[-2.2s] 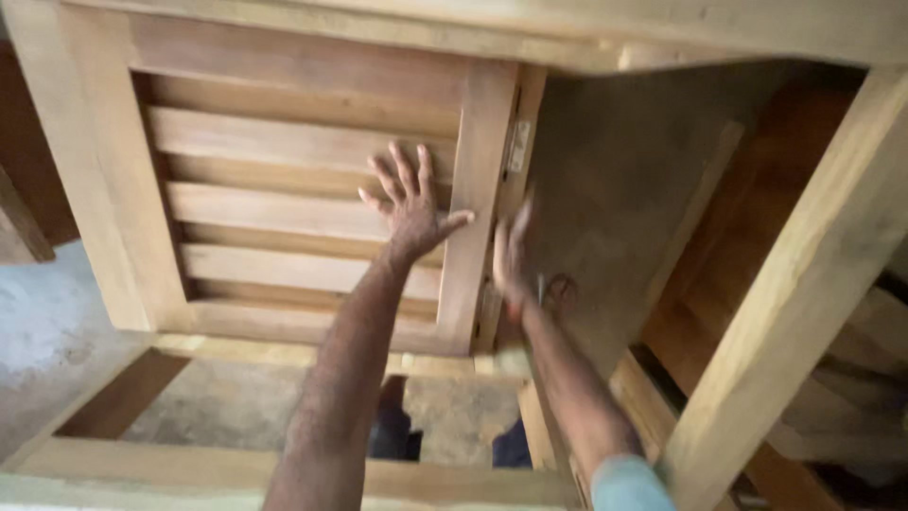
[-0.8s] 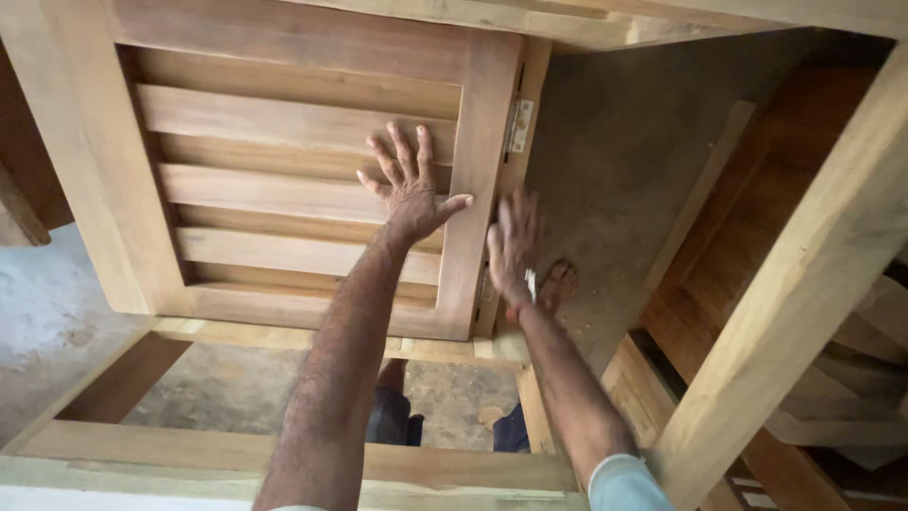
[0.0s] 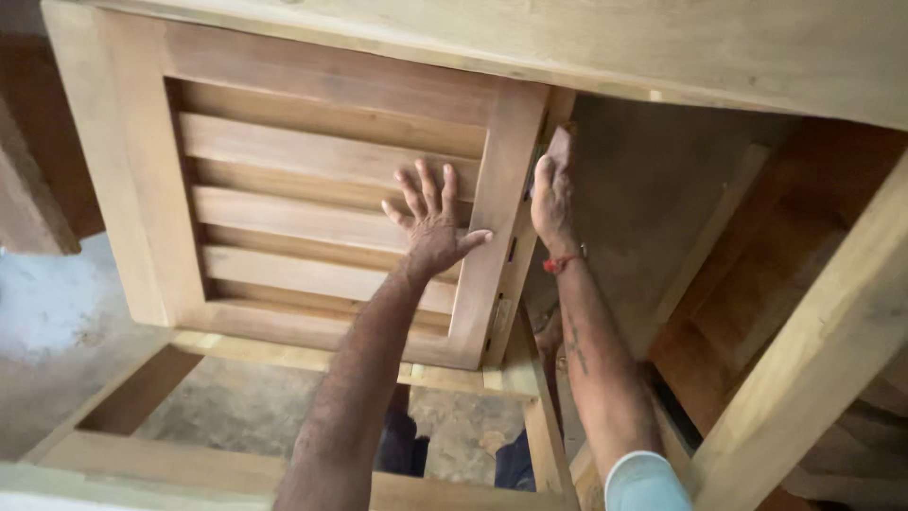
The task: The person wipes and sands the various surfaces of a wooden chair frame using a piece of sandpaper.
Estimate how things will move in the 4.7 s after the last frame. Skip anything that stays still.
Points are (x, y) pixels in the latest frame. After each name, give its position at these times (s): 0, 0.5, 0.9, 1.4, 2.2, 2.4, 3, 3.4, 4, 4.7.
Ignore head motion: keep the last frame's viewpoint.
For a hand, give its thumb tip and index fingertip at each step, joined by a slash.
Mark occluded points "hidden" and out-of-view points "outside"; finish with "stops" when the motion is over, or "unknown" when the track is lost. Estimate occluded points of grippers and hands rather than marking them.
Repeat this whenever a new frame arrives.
wooden chair frame with slatted seat: (366, 221) (366, 221) (366, 221) (366, 221) (366, 221) (366, 221) (366, 221) (366, 221) (366, 221) (373, 254)
folded piece of sandpaper: (559, 148) (571, 111) (564, 123) (559, 153) (540, 177) (540, 161) (492, 315) (502, 301) outside (579, 499)
left hand: (493, 236)/(448, 166) (495, 239)/(451, 169) (492, 238)/(446, 170) (492, 242)/(448, 171) (485, 239)/(448, 169) (484, 236)/(447, 165) (484, 236)/(446, 165) (487, 234)/(450, 162) (421, 431)/(424, 384) outside/(270, 498)
right hand: (550, 146)/(566, 119) (553, 126)/(571, 98) (547, 143)/(562, 115) (550, 152)/(563, 122) (506, 162)/(531, 127) (503, 169)/(527, 133) (468, 303)/(495, 273) (480, 300)/(496, 272) outside/(578, 503) (579, 501)/(577, 477)

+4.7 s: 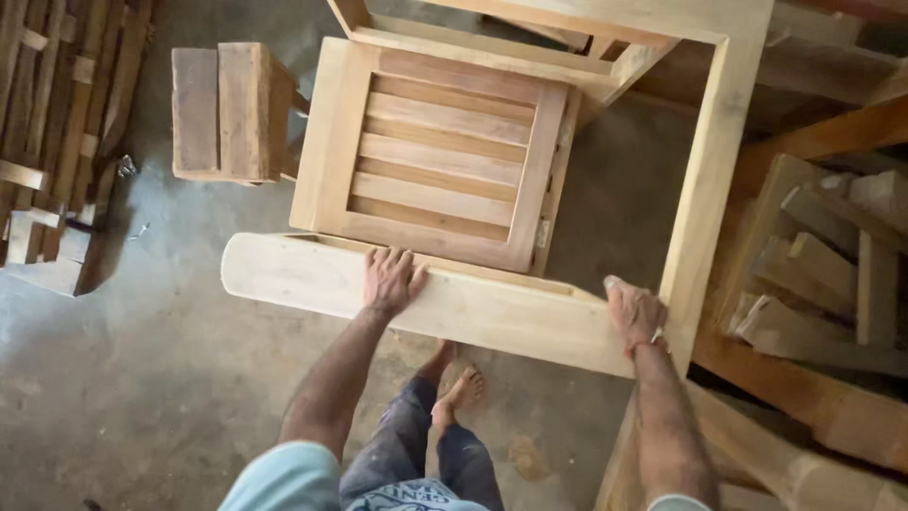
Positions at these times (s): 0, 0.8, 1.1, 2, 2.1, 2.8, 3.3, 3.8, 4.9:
wooden chair frame with slatted seat: (463, 165) (444, 156) (430, 180) (427, 200) (431, 208) (443, 270) (441, 285) (438, 325) (444, 359)
folded piece of sandpaper: (613, 287) (572, 305) (503, 353) (508, 368) (525, 374) (596, 404) (572, 441) outside outside
left hand: (425, 262)/(411, 252) (379, 259)/(368, 251) (313, 252)/(303, 240) (178, 202)/(173, 214) (187, 231)/(183, 243) (241, 412)/(236, 419) (217, 408)/(215, 411) (178, 372)/(188, 370) (197, 462)/(194, 459)
right hand: (613, 278)/(610, 279) (564, 307)/(567, 313) (502, 350)/(504, 356) (506, 377)/(511, 373) (521, 387)/(526, 385) (598, 407)/(596, 406) (578, 455)/(579, 453) outside outside

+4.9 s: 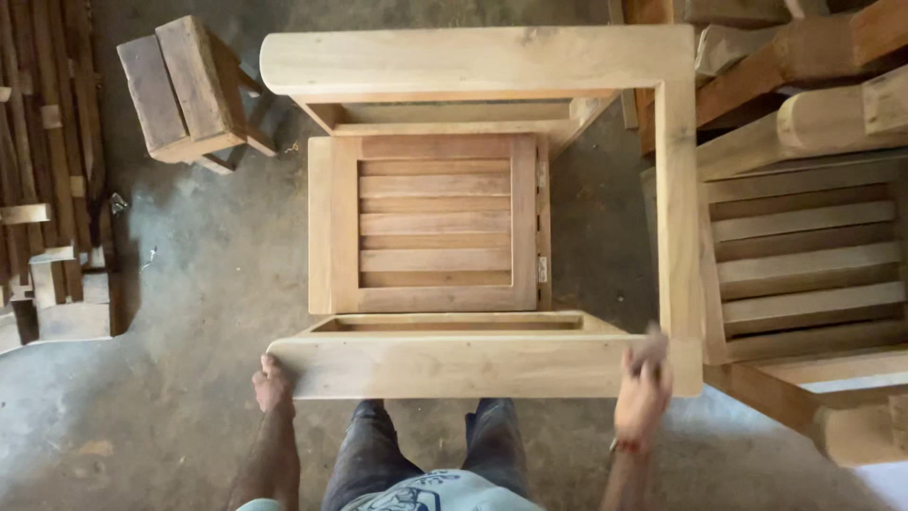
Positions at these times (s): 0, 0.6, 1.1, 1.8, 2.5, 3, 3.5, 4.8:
wooden chair frame with slatted seat: (463, 224) (460, 217) (462, 216) (446, 111) (423, 96) (452, 98) (459, 67) outside
folded piece of sandpaper: (651, 346) (617, 401) (604, 409) (642, 199) (652, 33) (489, 220) (459, 224) (464, 139)
left hand: (266, 348)/(265, 365) (261, 344)/(271, 368) (276, 347)/(285, 368) (193, 131)/(182, 142) outside unknown
right hand: (634, 363)/(636, 359) (602, 386)/(626, 390) (608, 372)/(613, 378) (660, 167)/(662, 169) (616, 33)/(613, 46) (467, 227)/(483, 218) (441, 230)/(457, 210) (447, 154)/(467, 139)

